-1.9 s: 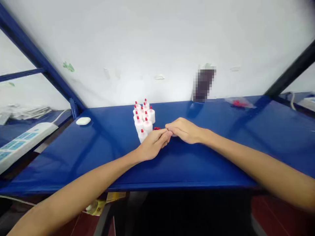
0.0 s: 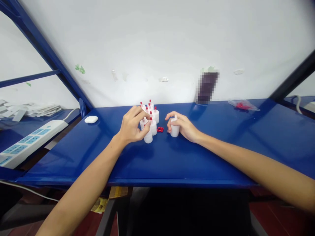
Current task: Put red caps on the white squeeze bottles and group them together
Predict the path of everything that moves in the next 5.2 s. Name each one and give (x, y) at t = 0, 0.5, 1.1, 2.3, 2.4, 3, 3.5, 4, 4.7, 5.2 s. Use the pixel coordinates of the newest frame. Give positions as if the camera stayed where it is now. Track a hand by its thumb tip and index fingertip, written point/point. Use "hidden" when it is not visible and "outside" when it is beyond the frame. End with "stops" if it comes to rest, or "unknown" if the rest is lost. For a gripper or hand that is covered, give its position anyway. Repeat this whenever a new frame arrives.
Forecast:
stack of white bottle tops: (175, 128) (166, 129) (165, 130) (180, 131) (179, 131) (177, 133) (179, 134) (185, 120) (185, 118) (181, 120)
small red cap: hidden hidden hidden (166, 127) (166, 126) hidden hidden (158, 136) (155, 133) (155, 133)
left hand: (148, 122)/(148, 122) (186, 173)/(175, 172) (181, 165)/(171, 165) (169, 128)/(168, 127) (168, 127)/(168, 126) (171, 133)/(176, 132) (174, 138)/(177, 137) (159, 136)/(156, 134) (165, 126)/(162, 128) (175, 116)/(173, 117)
right hand: (170, 124)/(167, 121) (159, 131)/(160, 127) (163, 132)/(163, 131) (166, 126)/(168, 128) (166, 124)/(168, 130) (171, 129)/(179, 136) (168, 137)/(172, 141) (179, 109)/(180, 119) (184, 104)/(181, 117) unknown

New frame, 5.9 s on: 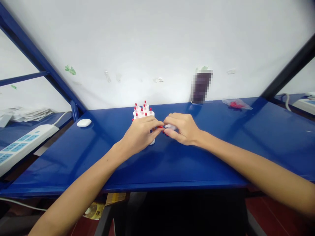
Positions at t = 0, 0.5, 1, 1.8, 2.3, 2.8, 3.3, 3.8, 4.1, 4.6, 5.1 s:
stack of white bottle tops: (170, 127) (172, 131) (170, 132) (175, 124) (175, 127) (177, 128) (176, 125) (174, 128) (174, 126) (174, 131) hidden
small red cap: (161, 127) hidden hidden (147, 129) (150, 134) (147, 132) stops
small red cap: hidden hidden hidden hidden hidden hidden hidden (167, 128) (167, 126) (162, 125) hidden
left hand: (162, 127)/(164, 127) (165, 130)/(164, 131) (164, 133)/(163, 133) (153, 131)/(149, 131) (155, 136)/(151, 133) (154, 135)/(154, 134) (162, 136)/(169, 135) (160, 132)/(165, 134) (160, 129)/(163, 129) (162, 127)/(163, 124) (165, 133)/(165, 134)
right hand: (164, 128)/(166, 130) (160, 132)/(168, 134) (161, 134)/(169, 134) (167, 122)/(168, 125) (166, 130)/(170, 131) (171, 133)/(169, 131) (170, 129)/(168, 129) (169, 130)/(165, 127) (168, 127)/(168, 127) (161, 123)/(164, 130) (163, 132)/(169, 137)

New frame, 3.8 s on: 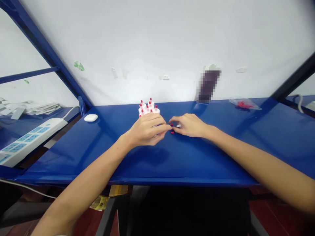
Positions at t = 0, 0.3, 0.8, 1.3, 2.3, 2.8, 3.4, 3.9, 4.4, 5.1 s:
small red cap: (171, 125) (171, 123) (167, 121) hidden hidden hidden hidden hidden hidden (149, 116)
small red cap: hidden hidden hidden hidden (166, 127) (167, 124) (170, 120) hidden hidden (151, 148)
left hand: (165, 129)/(170, 130) (165, 126)/(168, 125) (167, 124)/(169, 120) (171, 129)/(170, 130) (153, 121)/(150, 122) (157, 121)/(154, 122) (168, 123)/(170, 122) (175, 129)/(178, 128) (177, 132)/(178, 132) (152, 149)/(153, 147)
right hand: (173, 128)/(170, 124) (173, 125)/(172, 124) (167, 119)/(169, 127) (168, 128)/(173, 134) (171, 123)/(167, 121) (168, 125)/(167, 126) (173, 121)/(168, 125) (173, 128)/(171, 119) (174, 132)/(172, 126) (169, 133)/(165, 131)

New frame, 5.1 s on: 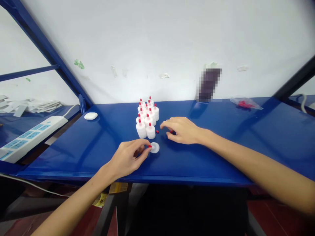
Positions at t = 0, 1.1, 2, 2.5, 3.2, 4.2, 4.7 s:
white nozzle bottle top: (155, 147) hidden (144, 145) stops
small red cap: (149, 146) hidden (141, 140) hidden hidden hidden hidden
small red cap: (157, 132) (158, 146) (141, 140) (132, 137) (143, 136) stops
small red cap: (171, 131) (171, 131) (171, 131) (171, 131) (171, 131) (167, 126) (168, 125)
left hand: (150, 148)/(151, 146) (151, 148)/(154, 145) (161, 154)/(165, 154) (137, 139)/(135, 140) (141, 141)/(140, 135) (165, 166)/(166, 163) (164, 167)/(165, 164)
right hand: (168, 132)/(163, 130) (157, 150)/(161, 149) (162, 157)/(150, 149) (168, 129)/(163, 123) (175, 130)/(173, 129) (166, 128)/(171, 130) (167, 128)/(171, 131)

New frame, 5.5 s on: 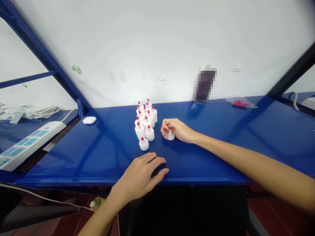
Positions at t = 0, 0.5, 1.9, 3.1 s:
white nozzle bottle top: (170, 136) (170, 135) (161, 138) (159, 136)
left hand: (165, 169)/(166, 165) (164, 159)/(164, 157) (159, 137)/(162, 148) (165, 147)/(164, 146)
right hand: (166, 128)/(169, 130) (165, 125)/(168, 127) (162, 127)/(162, 128) (158, 129)/(156, 137)

